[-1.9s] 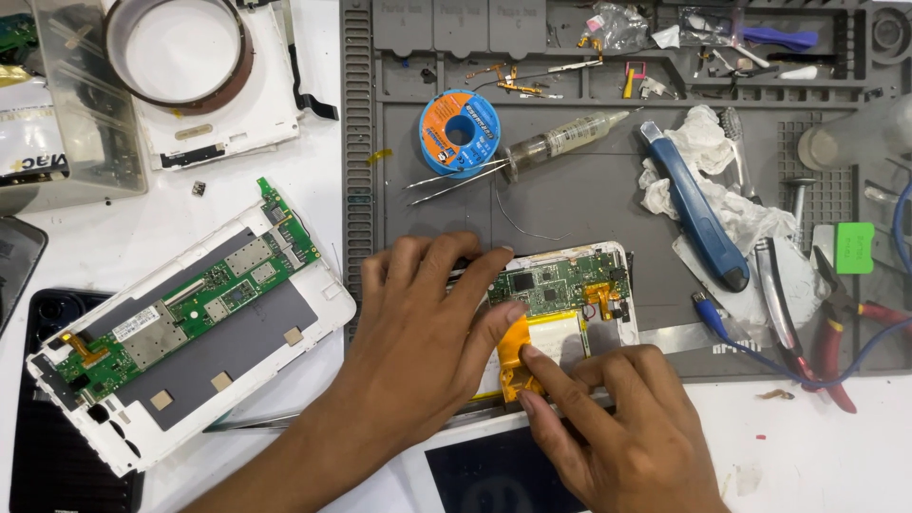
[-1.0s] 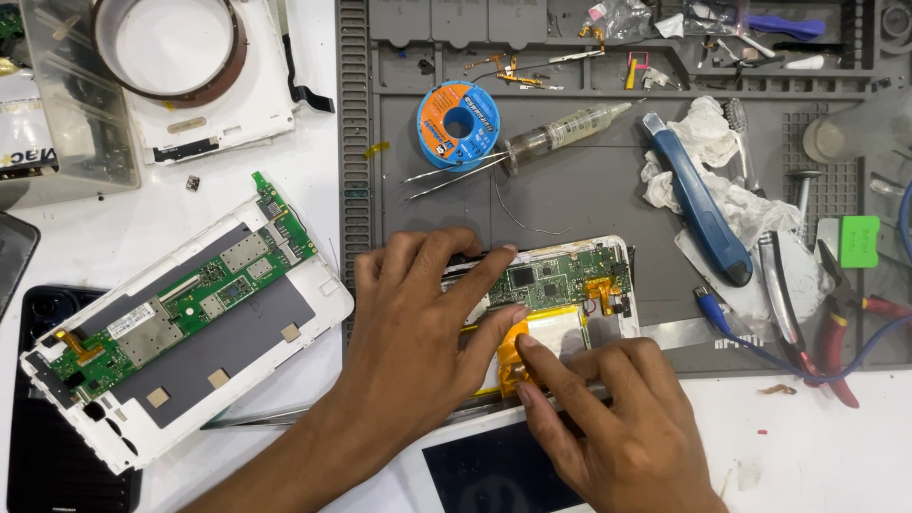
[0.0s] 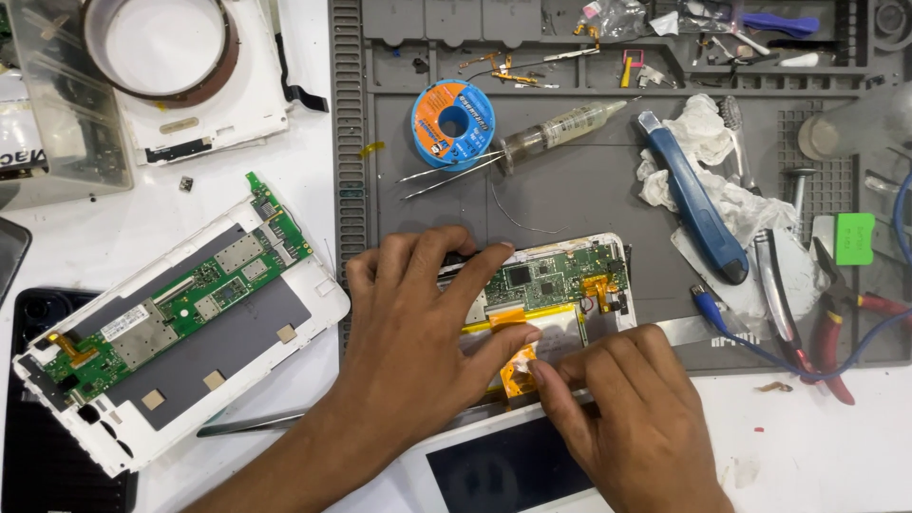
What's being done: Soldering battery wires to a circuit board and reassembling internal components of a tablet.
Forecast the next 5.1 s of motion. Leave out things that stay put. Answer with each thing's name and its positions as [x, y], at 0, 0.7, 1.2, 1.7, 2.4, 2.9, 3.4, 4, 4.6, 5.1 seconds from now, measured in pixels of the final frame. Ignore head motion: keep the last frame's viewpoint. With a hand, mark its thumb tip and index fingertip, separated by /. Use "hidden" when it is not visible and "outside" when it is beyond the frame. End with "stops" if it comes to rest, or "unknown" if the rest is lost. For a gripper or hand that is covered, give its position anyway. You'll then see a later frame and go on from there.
opened tablet with battery and circuit board: [522, 311] [524, 311] [522, 313] [522, 312] [514, 315] [514, 319] [523, 334] [576, 326] [593, 296] [587, 295]
blue USB cable: [707, 306] [707, 306] [707, 306] [707, 306] [707, 306] [707, 306] [707, 306] [685, 296] [643, 276] [634, 276]
left hand: [535, 329]/[505, 253] [518, 295]/[511, 254] [505, 296]/[506, 251] [507, 294]/[507, 254] [498, 361]/[508, 309] [521, 392]/[514, 311] [497, 458]/[485, 367] [586, 317]/[598, 252] [634, 342]/[647, 276] [638, 352]/[650, 283]
right hand: [538, 367]/[566, 387] [525, 383]/[524, 338] [524, 379]/[522, 334] [525, 380]/[521, 336] [527, 379]/[528, 339] [529, 385]/[535, 338] [750, 363]/[762, 356] [729, 313]/[721, 287] [726, 270]/[688, 257] [709, 267]/[679, 257]

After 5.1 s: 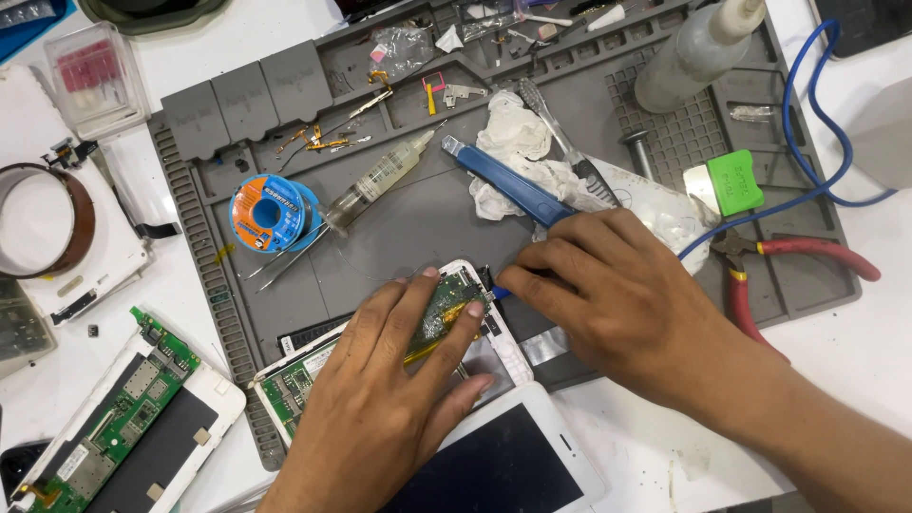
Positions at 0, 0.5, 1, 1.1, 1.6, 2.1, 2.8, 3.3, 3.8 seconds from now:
left hand: [493, 378]/[476, 310] [495, 383]/[476, 311] [495, 376]/[478, 314] [494, 376]/[478, 313] [494, 376]/[475, 312] [456, 359]/[427, 285] [476, 376]/[427, 281] [477, 378]/[431, 281] [480, 379]/[435, 282]
right hand: [550, 269]/[505, 273] [534, 275]/[505, 270] [532, 284]/[509, 278] [539, 282]/[513, 275] [541, 282]/[510, 286] [562, 270]/[503, 282] [532, 290]/[496, 281] [565, 285]/[499, 279] [542, 267]/[499, 278]

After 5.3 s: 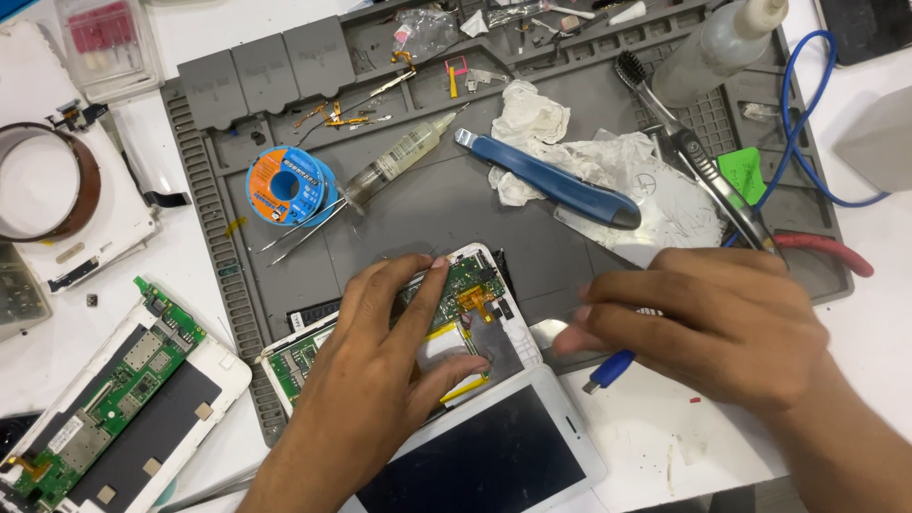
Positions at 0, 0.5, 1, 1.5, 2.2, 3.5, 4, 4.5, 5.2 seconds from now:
opened tablet with battery and circuit board: [432, 339] [431, 339] [429, 340] [429, 338] [409, 344] [392, 359] [405, 349] [398, 350] [406, 346]
blue USB cable: [613, 369] [538, 279] [520, 272] [514, 274] [504, 281] [500, 285] [502, 284] [506, 287] [499, 291]
left hand: [487, 361]/[446, 264] [484, 362]/[443, 267] [474, 371]/[425, 261] [471, 372]/[431, 263] [385, 359]/[362, 264] [283, 474]/[270, 322] [290, 458]/[282, 313] [348, 473]/[286, 293] [329, 443]/[308, 311]
right hand: [567, 339]/[575, 309] [567, 273]/[548, 254] [556, 267]/[520, 251] [552, 261]/[514, 256] [528, 279]/[506, 257] [535, 274]/[501, 260] [533, 276]/[498, 260] [534, 281]/[502, 260] [514, 289]/[503, 272]

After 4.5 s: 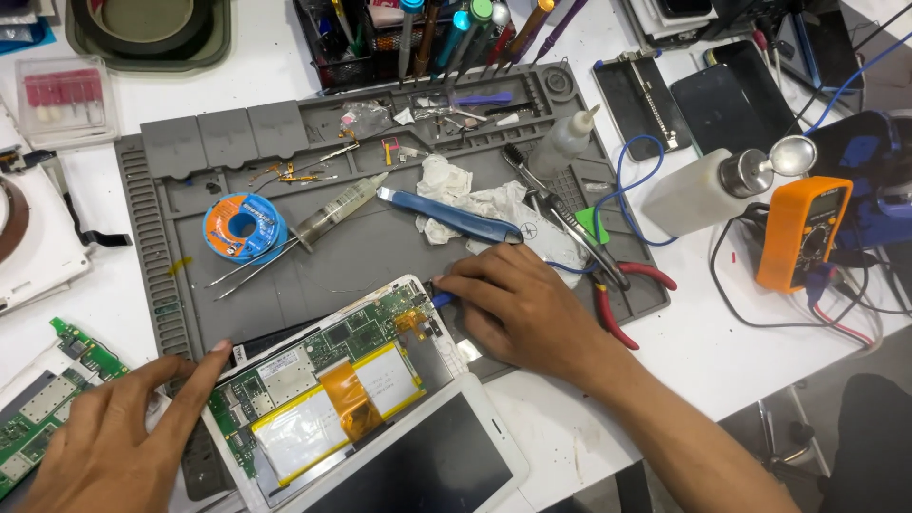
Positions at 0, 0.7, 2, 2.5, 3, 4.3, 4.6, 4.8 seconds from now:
opened tablet with battery and circuit board: [335, 392] [345, 384] [344, 380] [341, 375] [333, 384] stops
blue USB cable: [443, 299] [441, 301] [437, 301] [437, 300] [437, 300] [464, 311] stops
left hand: outside/[220, 341] [260, 499]/[247, 353] [255, 498]/[251, 357] [363, 478]/[343, 389] [315, 446]/[300, 375] unknown
right hand: [462, 300]/[437, 282] [448, 306]/[439, 292] [450, 303]/[428, 291] [448, 308]/[428, 293] [443, 311]/[429, 292] [468, 263]/[446, 246] [512, 255]/[481, 241] [572, 224]/[558, 215]

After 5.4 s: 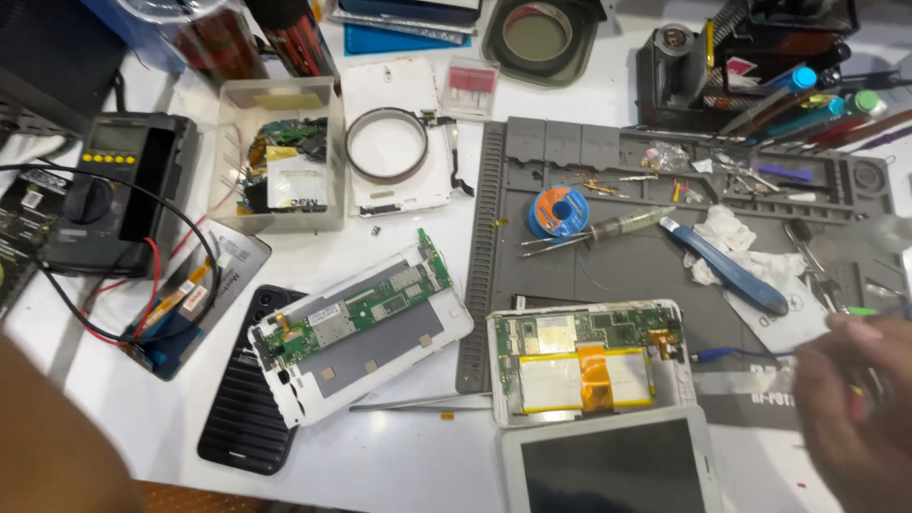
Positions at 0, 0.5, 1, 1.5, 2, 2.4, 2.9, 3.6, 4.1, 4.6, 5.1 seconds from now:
black soldering iron: hidden [715, 387] [731, 480] [774, 451] [791, 410] [782, 396] [768, 387] [772, 383] [755, 386] [760, 383] [752, 377]
metal tweezers: [420, 406] [420, 406] [455, 386] [635, 368] [647, 360] [646, 349] stops
left hand: [230, 117]/[234, 78] [591, 480]/[631, 459] [414, 395]/[423, 381] [609, 420]/[608, 373] [627, 400]/[616, 358] [628, 385]/[622, 370] [598, 391]/[619, 377] [624, 377]/[615, 371] [598, 389]/[614, 388] [605, 397]/[617, 377] [605, 402]/[617, 374]
right hand: [811, 350]/[839, 324] [679, 451]/[647, 416] [640, 510]/[669, 502] [705, 501]/[714, 474] [759, 488]/[776, 438] [798, 445]/[758, 433] [766, 415]/[755, 412] [769, 400]/[762, 394] [743, 393]/[730, 391] [741, 373]/[717, 385] [723, 364]/[709, 380]

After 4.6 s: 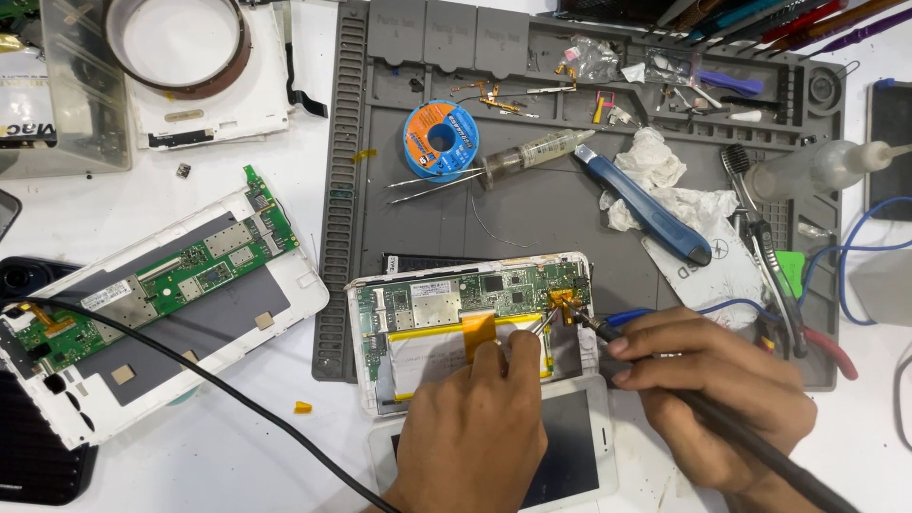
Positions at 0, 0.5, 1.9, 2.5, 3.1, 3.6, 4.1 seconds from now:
black soldering iron: [670, 382] [662, 372] [646, 371] [647, 375] [647, 374] [647, 377] [661, 375]
right hand: [648, 369]/[620, 381] [630, 353]/[612, 373] [618, 373]/[607, 396] [619, 379]/[608, 401] [622, 378]/[609, 402] [620, 373]/[608, 404] [642, 380]/[621, 405]

